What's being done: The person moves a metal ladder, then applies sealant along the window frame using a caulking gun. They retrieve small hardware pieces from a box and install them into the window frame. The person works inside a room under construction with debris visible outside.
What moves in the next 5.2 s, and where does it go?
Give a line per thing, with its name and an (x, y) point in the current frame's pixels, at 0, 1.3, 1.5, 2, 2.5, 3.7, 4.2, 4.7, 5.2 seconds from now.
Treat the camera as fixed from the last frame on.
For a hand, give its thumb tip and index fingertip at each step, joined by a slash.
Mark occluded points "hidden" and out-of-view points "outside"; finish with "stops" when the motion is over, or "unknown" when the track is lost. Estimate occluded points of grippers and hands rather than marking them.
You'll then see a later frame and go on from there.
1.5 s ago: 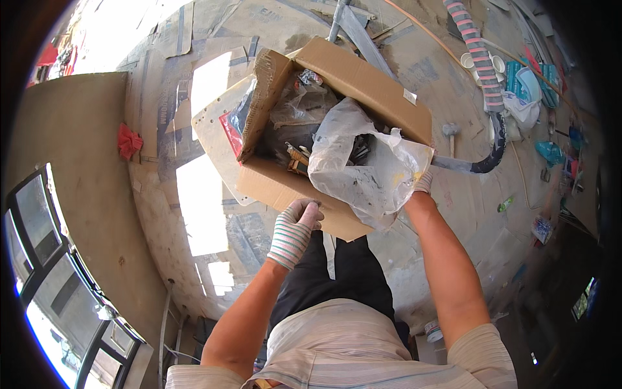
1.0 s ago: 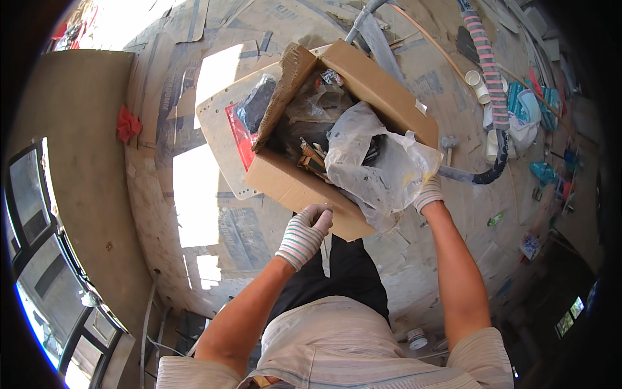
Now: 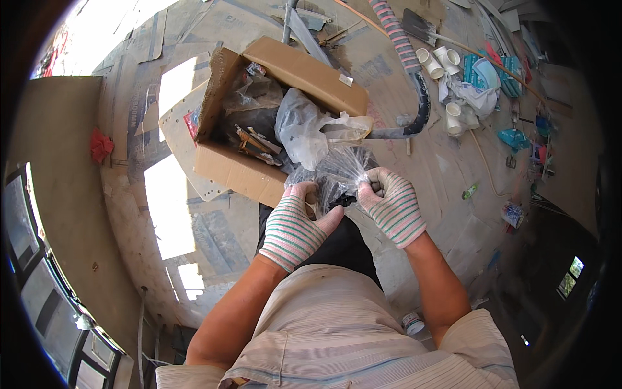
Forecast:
clear plastic bag of black clips: (332, 182) (237, 337) (231, 341) (192, 359) (150, 342) (110, 343) (105, 348) (100, 349) (95, 341)
left hand: (332, 209)/(314, 191) (231, 346)/(239, 347) (224, 350)/(227, 348) (195, 370)/(190, 376) (156, 346)/(153, 345) (114, 345)/(115, 346) (108, 351)/(109, 351) (105, 354)/(105, 353) (101, 355)/(102, 354)
right hand: (361, 185)/(361, 185) (255, 336)/(258, 330) (242, 335)/(246, 330) (192, 345)/(193, 340) (151, 344)/(151, 338) (109, 346)/(109, 342) (102, 347)/(102, 345) (96, 345)/(97, 343) (91, 339)/(91, 337)

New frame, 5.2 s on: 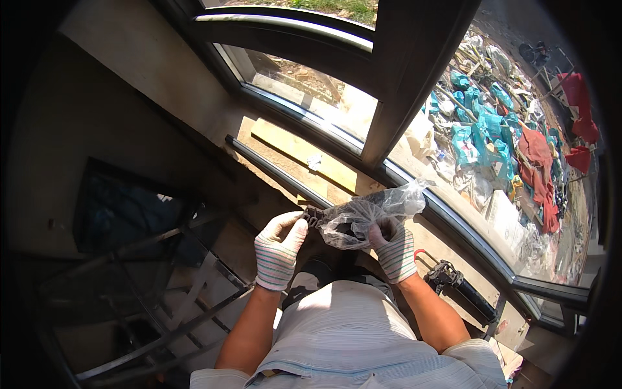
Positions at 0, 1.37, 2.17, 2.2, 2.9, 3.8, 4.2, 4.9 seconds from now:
clear plastic bag of black clips: (350, 225) (358, 203) (365, 209) (365, 209) hidden (359, 215) (359, 198) (345, 190)
small black plastic clip: (312, 216) (377, 24) hidden hidden hidden hidden hidden hidden
left hand: (304, 225)/(302, 215) (368, 37)/(363, 25) (377, 57)/(379, 47) (377, 57)/(380, 46) (378, 64)/(384, 44) (371, 70)/(380, 45) (326, 134)/(330, 116) (346, 199)/(337, 194)
right hand: (371, 226)/(371, 230) (373, 214)/(375, 216) (373, 213)/(375, 216) (373, 213)/(375, 216) (374, 212)/(376, 215) (374, 212)/(376, 216) (373, 206)/(374, 209) (353, 195)/(355, 197)

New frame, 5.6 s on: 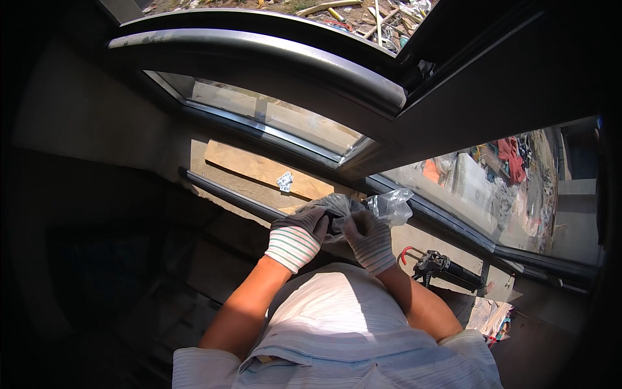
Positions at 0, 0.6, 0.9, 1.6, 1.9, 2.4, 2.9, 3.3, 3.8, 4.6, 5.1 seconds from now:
small black plastic clip: hidden (316, 161) (366, 59) (381, 51) hidden hidden hidden hidden hidden hidden hidden
left hand: (325, 220)/(320, 216) (308, 178)/(308, 154) (327, 71)/(357, 47) (362, 58)/(345, 50) (342, 51)/(333, 45) (341, 68)/(350, 55) (322, 84)/(344, 50) (335, 243)/(335, 232) (318, 231)/(314, 228) (326, 233)/(324, 228) (305, 211)/(300, 205)
right hand: (346, 222)/(349, 223) (349, 224)/(352, 226) (350, 226)/(354, 228) (350, 224)/(353, 226) (348, 225)/(351, 224) (351, 226)/(355, 226) (360, 224)/(360, 224) (358, 226)/(357, 226) (341, 234)/(343, 231) (340, 234)/(345, 231) (352, 220)/(352, 221)

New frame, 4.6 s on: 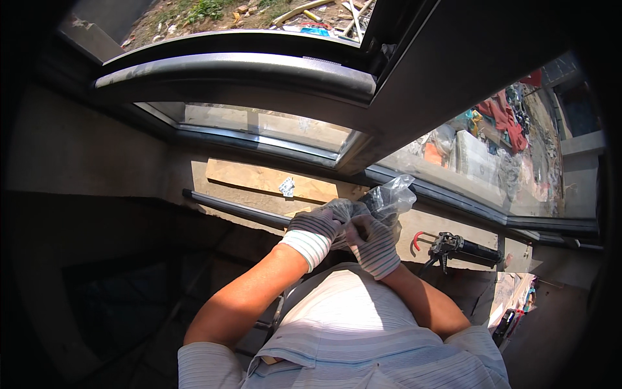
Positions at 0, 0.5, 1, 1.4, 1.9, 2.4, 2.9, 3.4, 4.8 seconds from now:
clear plastic bag of black clips: (342, 220) (340, 214) (331, 201) (326, 198) (325, 198) (355, 219) (442, 224) (409, 232) (414, 240)
small black plastic clip: hidden (312, 208) (294, 218) (293, 221) (293, 221) (287, 216) (296, 216) (294, 223) (333, 265)
left hand: (333, 231)/(331, 226) (308, 212)/(303, 207) (289, 217)/(286, 217) (289, 220)/(286, 221) (289, 220)/(287, 220) (282, 215)/(283, 217) (292, 215)/(290, 215) (290, 222)/(289, 222) (304, 276)/(306, 273)
right hand: (347, 230)/(352, 226) (356, 214)/(357, 215) (350, 199)/(351, 202) (349, 194)/(350, 195) (344, 195)/(343, 200) (397, 217)/(391, 229) (474, 240)/(467, 238) (425, 238)/(423, 239) (339, 265)/(331, 256)

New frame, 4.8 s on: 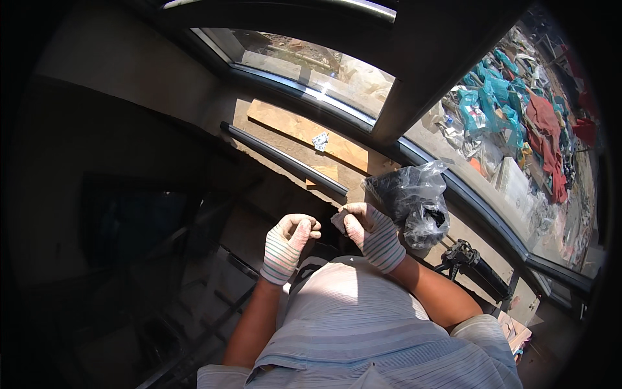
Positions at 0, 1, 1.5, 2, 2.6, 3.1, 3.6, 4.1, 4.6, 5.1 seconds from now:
small black plastic clip: (340, 221) (360, 208) (343, 214) (285, 189) (180, 6) outside outside hidden hidden hidden
right hand: (346, 222)/(341, 212) (358, 206)/(352, 192) (346, 210)/(345, 200) (290, 187)/(283, 173) (193, 7)/outside outside (228, 6)/outside unknown

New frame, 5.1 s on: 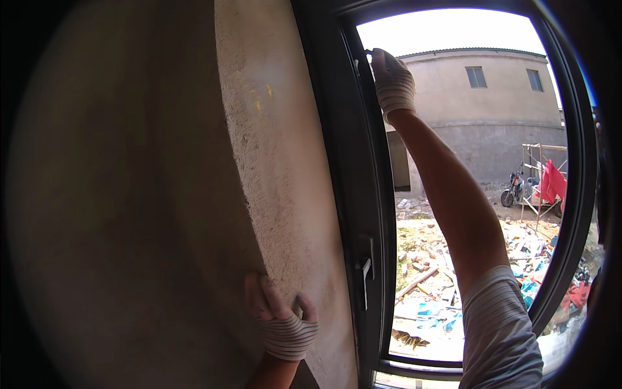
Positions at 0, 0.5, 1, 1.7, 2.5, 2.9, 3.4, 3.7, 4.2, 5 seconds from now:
small black plastic clip: (369, 53) (364, 58) (358, 63) hidden hidden hidden hidden hidden (353, 63) (354, 61)
left hand: (297, 298)/(267, 280) (298, 298)/(268, 280) (298, 297)/(268, 278) (299, 297)/(265, 278) (299, 298)/(265, 280) (295, 301)/(261, 280) (290, 303)/(253, 281) stops
right hand: (377, 51)/(374, 54) (360, 54)/(360, 58) (360, 65)/(362, 61) (375, 85)/(357, 62) (376, 82)/(354, 62) (370, 83)/(355, 59) (370, 85)/(352, 60) (370, 90)/(349, 58) (361, 74)/(354, 56) (356, 62)/(355, 56)

